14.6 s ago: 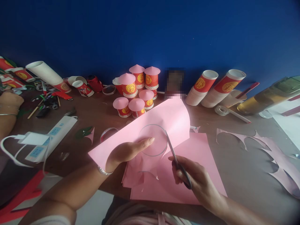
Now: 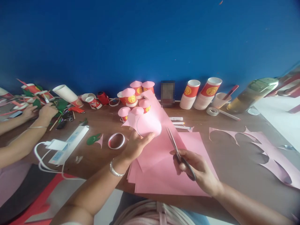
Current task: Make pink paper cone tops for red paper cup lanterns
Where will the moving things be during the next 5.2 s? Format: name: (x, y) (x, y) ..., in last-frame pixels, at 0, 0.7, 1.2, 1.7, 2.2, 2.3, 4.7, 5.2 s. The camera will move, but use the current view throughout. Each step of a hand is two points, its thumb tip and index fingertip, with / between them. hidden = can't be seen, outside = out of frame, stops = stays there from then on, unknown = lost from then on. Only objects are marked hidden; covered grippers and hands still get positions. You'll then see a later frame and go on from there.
black-handled scissors: (180, 157) (176, 154) (176, 152) (178, 149) stops
pink paper with traced circle: (151, 129) (154, 128) (157, 131) (162, 134) (161, 134) (161, 134) (160, 132) (160, 132)
left hand: (155, 133)/(155, 129) (158, 131)/(158, 135) (163, 137)/(160, 142) (168, 143)/(151, 151) (168, 142)/(168, 149) (168, 143)/(168, 148) (163, 139)/(163, 143) (163, 139)/(163, 144)
right hand: (178, 163)/(171, 155) (175, 157)/(168, 155) (175, 153)/(169, 152) (176, 150)/(174, 155) stops

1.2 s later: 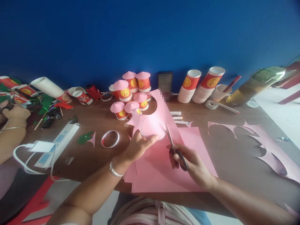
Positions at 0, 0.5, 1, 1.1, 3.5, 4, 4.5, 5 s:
left hand: (160, 136)/(157, 140) (165, 142)/(147, 150) (166, 141)/(166, 148) (166, 142)/(166, 147) (160, 138)/(161, 141) (160, 138)/(160, 142) (158, 137)/(161, 136) (156, 135)/(159, 133)
right hand: (173, 152)/(167, 150) (175, 149)/(172, 154) (174, 150)/(173, 155) (174, 150)/(173, 156) (175, 150)/(169, 151) (175, 150)/(169, 151) (176, 151)/(169, 149) (175, 151)/(168, 149)

